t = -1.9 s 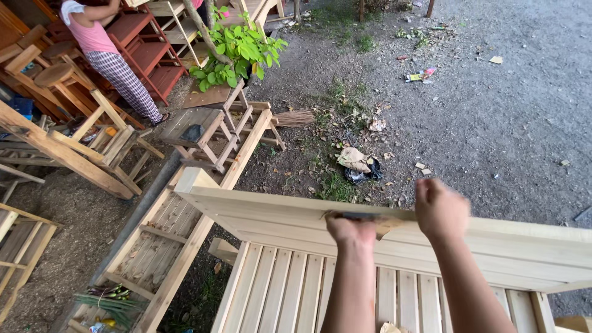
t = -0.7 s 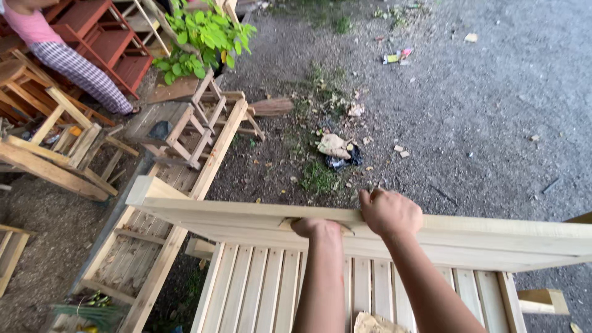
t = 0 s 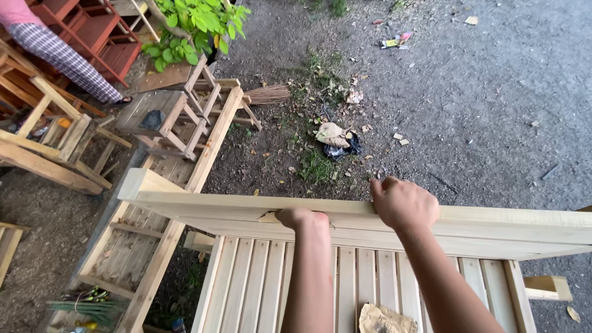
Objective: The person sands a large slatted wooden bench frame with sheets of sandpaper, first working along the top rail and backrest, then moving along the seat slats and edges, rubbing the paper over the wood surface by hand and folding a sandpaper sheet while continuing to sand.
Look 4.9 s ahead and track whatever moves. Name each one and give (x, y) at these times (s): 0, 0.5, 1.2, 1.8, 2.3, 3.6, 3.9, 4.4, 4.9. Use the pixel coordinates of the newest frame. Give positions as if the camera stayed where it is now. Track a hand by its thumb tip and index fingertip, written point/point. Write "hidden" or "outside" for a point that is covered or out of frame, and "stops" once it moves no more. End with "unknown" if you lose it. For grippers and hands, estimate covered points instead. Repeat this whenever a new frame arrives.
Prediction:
tan sandpaper sheet: (287, 216) (293, 249) (349, 230) (353, 245) (344, 246) (283, 230) (288, 239) (268, 228) (238, 230)
left hand: (273, 215)/(282, 209) (262, 246)/(275, 243) (310, 243)/(313, 243) (319, 248)/(326, 238) (309, 247)/(319, 228) (254, 232)/(252, 242) (253, 241)/(252, 244) (243, 229)/(235, 242) (233, 227)/(214, 228)
right hand: (372, 188)/(383, 203) (383, 216)/(392, 224) (393, 211)/(402, 219) (400, 212)/(408, 224) (399, 215)/(406, 231) (338, 223)/(352, 244) (334, 222)/(348, 249) (310, 218)/(327, 243) (299, 218)/(313, 241)

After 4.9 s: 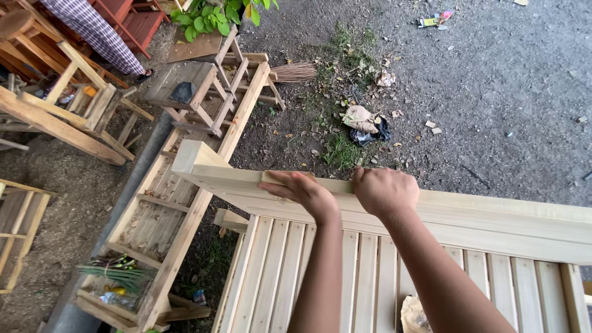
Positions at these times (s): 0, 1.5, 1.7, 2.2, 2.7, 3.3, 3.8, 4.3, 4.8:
tan sandpaper sheet: (287, 177) (238, 185) (234, 172) (205, 182) (264, 172) (338, 186) (536, 300) (588, 226) (519, 217)
left hand: (284, 171)/(259, 173) (203, 174)/(220, 168) (231, 161)/(211, 169) (244, 154)/(220, 148) (320, 161)/(307, 151) (415, 193)/(397, 155) (584, 303)/(584, 283) (483, 180)/(456, 195) (492, 179)/(460, 197)
right hand: (360, 165)/(371, 195) (341, 158)/(351, 177) (341, 158)/(352, 177) (340, 159)/(351, 175) (364, 171)/(368, 160) (534, 247)/(555, 218) (546, 296)/(543, 278) (557, 245)/(587, 224) (533, 218)/(553, 211)

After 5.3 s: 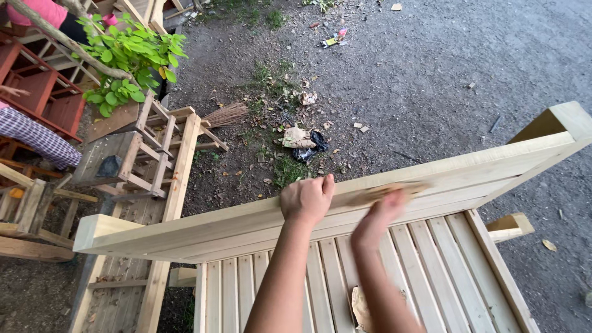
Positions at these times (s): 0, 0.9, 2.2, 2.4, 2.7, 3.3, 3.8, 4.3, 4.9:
tan sandpaper sheet: (388, 192) (391, 169) (381, 169) (438, 154) (430, 152) (400, 162) (452, 150) (494, 144) (470, 135)
left hand: (331, 176)/(324, 193) (329, 173)/(323, 190) (326, 176)/(324, 194) (319, 173)/(319, 191) (315, 174)/(317, 189) (316, 177)/(315, 193) (377, 161)/(371, 180) (379, 153)/(380, 171) (378, 152)/(373, 166)
right hand: (398, 189)/(414, 182) (369, 178)/(371, 166) (359, 183)/(369, 162) (399, 162)/(413, 144) (402, 164)/(419, 139) (382, 176)/(393, 150) (422, 159)/(418, 141) (511, 125)/(517, 104) (499, 128)/(493, 118)

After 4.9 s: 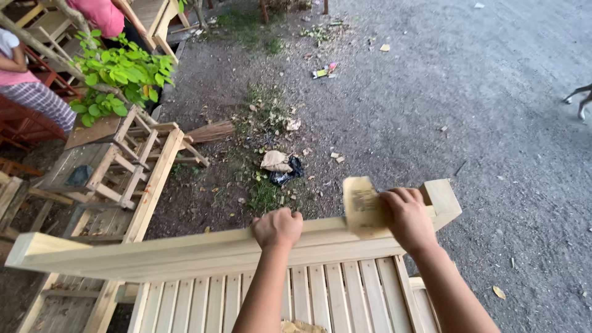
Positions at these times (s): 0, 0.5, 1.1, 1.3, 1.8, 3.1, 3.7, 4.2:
tan sandpaper sheet: (367, 207) (425, 185) (429, 183) (427, 185) (425, 174) (418, 181) (418, 198) (421, 194)
left hand: (294, 210)/(290, 222) (381, 201)/(365, 229) (386, 206)/(376, 225) (386, 203)/(376, 218) (374, 192)/(367, 214) (358, 189)/(358, 201) stops
right hand: (389, 206)/(385, 195) (419, 198)/(442, 183) (422, 186)/(439, 177) (420, 184)/(435, 182) (416, 180)/(421, 156) (429, 187)/(418, 170) (407, 213)/(424, 187) (415, 210)/(433, 182)

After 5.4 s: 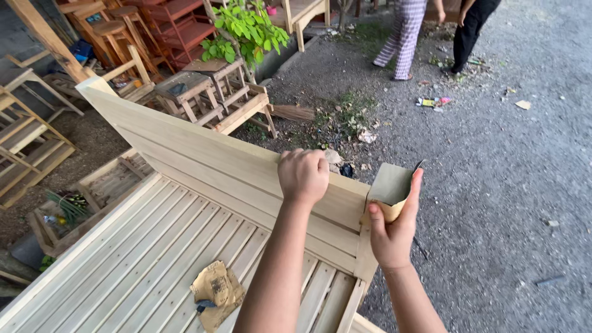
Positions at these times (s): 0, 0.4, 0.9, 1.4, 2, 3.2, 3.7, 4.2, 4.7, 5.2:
tan sandpaper sheet: (394, 205) (389, 208) (370, 208) (356, 182) (355, 202) (351, 159) (355, 190) (355, 205) (349, 194) (320, 209)
left hand: (320, 154)/(322, 164) (329, 161)/(326, 168) (334, 177)/(319, 151) (326, 187)/(308, 158) (319, 194)/(303, 165) (325, 198)/(312, 166) (333, 214)/(321, 186) (337, 217)/(319, 188) (318, 218)/(311, 193) (288, 224)/(280, 208)
right hand: (370, 211)/(417, 186) (367, 211)/(414, 191) (355, 206)/(391, 189) (334, 185)/(369, 164) (337, 192)/(364, 171) (330, 167)/(372, 143) (342, 198)/(374, 179) (343, 216)/(371, 199) (326, 211)/(334, 193) (308, 225)/(296, 205)

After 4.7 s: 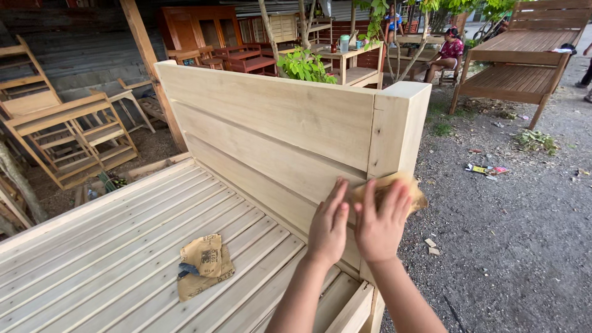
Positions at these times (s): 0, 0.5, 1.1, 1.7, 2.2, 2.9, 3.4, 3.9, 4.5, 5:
tan sandpaper sheet: (388, 192) (351, 215) (332, 204) (292, 206) (276, 189) (250, 163) (240, 172) (249, 181) (201, 193) (202, 156)
left hand: (347, 200)/(344, 178) (310, 209)/(306, 196) (268, 225)/(265, 215) (226, 224)/(217, 213) (218, 208)/(208, 195) (198, 195)/(188, 183) (199, 185)/(189, 175) (235, 181)/(224, 180) (189, 185)/(196, 181) (178, 178)/(186, 178)
right hand: (357, 211)/(370, 188) (334, 232)/(323, 205) (313, 222)/(303, 197) (281, 212)/(268, 192) (264, 201)/(253, 181) (239, 172)/(229, 153) (237, 159)/(227, 144) (242, 173)/(234, 166) (235, 194)/(207, 180) (209, 161)/(184, 154)

